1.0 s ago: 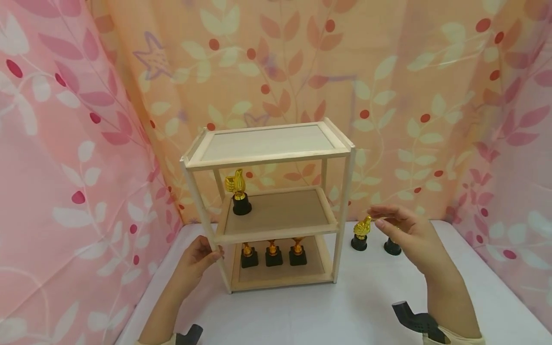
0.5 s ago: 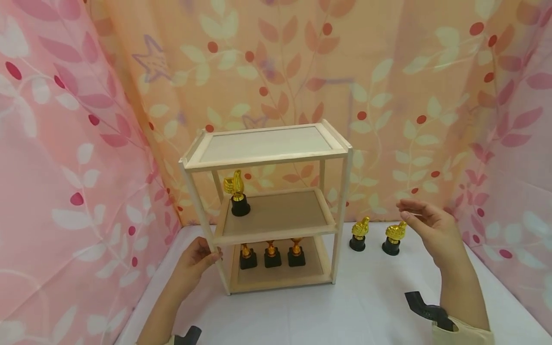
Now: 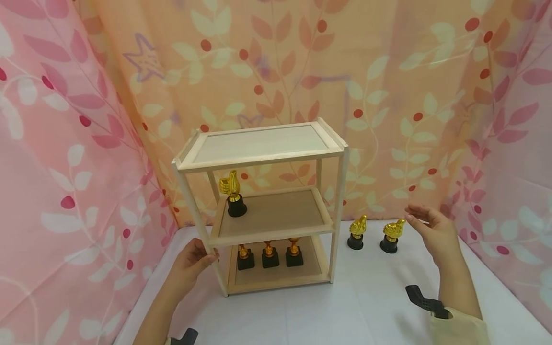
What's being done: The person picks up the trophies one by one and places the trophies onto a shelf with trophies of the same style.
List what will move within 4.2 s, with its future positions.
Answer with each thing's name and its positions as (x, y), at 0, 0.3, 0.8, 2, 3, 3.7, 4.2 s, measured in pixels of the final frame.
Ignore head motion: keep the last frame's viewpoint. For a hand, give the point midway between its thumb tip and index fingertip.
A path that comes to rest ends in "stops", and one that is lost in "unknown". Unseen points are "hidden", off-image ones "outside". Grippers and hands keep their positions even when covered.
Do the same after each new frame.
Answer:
gold thumbs-up trophy with round black base: (392, 236) (392, 236) (392, 236) (392, 236) (393, 234) (399, 212) (398, 204)
right hand: (409, 210) (410, 215) (411, 228) (391, 243) (393, 238) (397, 218) (396, 210)

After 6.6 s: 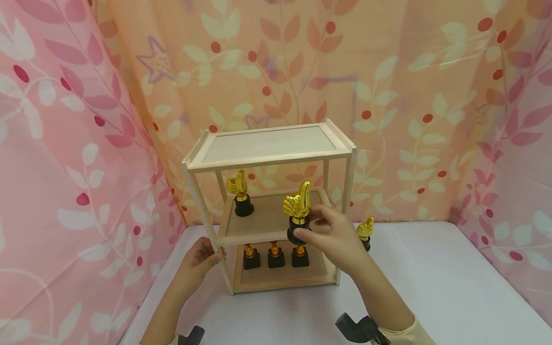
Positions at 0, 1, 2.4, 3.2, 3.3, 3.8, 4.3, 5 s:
gold thumbs-up trophy with round black base: (298, 213) (274, 193) (266, 191) stops
right hand: (297, 223) (272, 201) (266, 196) (265, 196) (265, 196) (273, 193) (278, 195) (285, 208)

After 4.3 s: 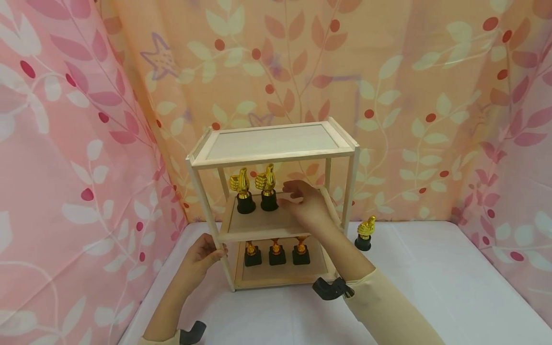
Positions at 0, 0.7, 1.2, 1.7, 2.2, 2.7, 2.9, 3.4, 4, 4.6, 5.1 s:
right hand: (280, 193) (287, 206) (299, 222) (318, 230) (339, 229) (362, 219) (372, 213) (381, 208) (381, 216) (380, 223) (375, 230)

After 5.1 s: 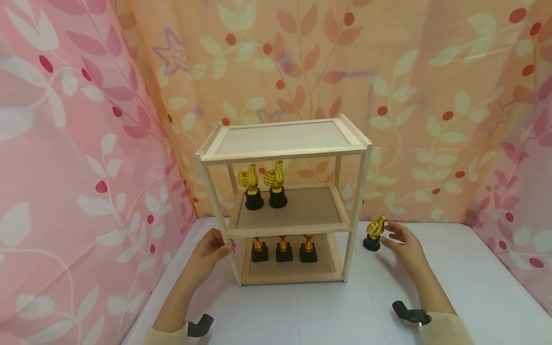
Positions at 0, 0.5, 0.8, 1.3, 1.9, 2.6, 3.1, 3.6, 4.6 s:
gold thumbs-up trophy with round black base: (374, 234) (373, 234) (375, 234) (376, 234) (378, 238) (392, 222) (403, 211) (415, 208) hidden
right hand: (385, 231) (377, 237) (377, 240) (375, 239) (374, 241) (384, 225) (392, 214) (395, 209) (384, 218)

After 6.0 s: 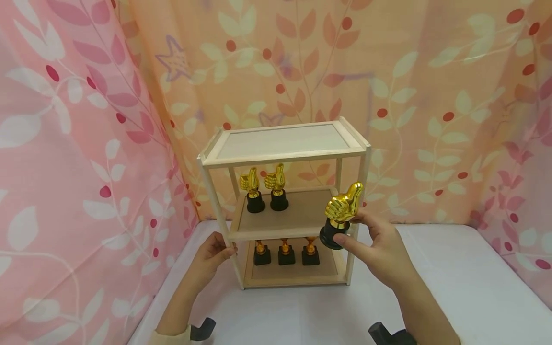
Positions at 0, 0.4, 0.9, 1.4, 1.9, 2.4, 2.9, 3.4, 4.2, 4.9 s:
gold thumbs-up trophy with round black base: (340, 216) (325, 210) (313, 200) (308, 190) (309, 187) stops
right hand: (337, 227) (322, 224) (312, 210) (308, 198) (310, 191) stops

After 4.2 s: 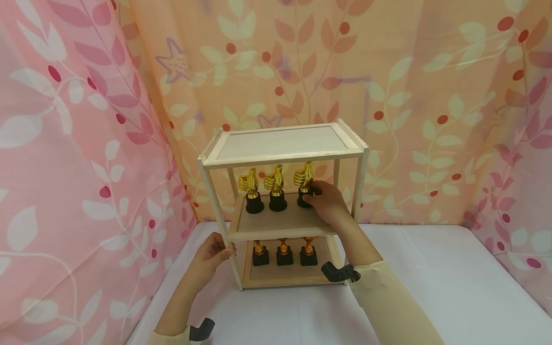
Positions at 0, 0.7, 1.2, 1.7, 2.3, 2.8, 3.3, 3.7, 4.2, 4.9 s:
right hand: (306, 189) (306, 191) (307, 190) (311, 193) (308, 205) (311, 220) (323, 231) (339, 239) (363, 243) (393, 251)

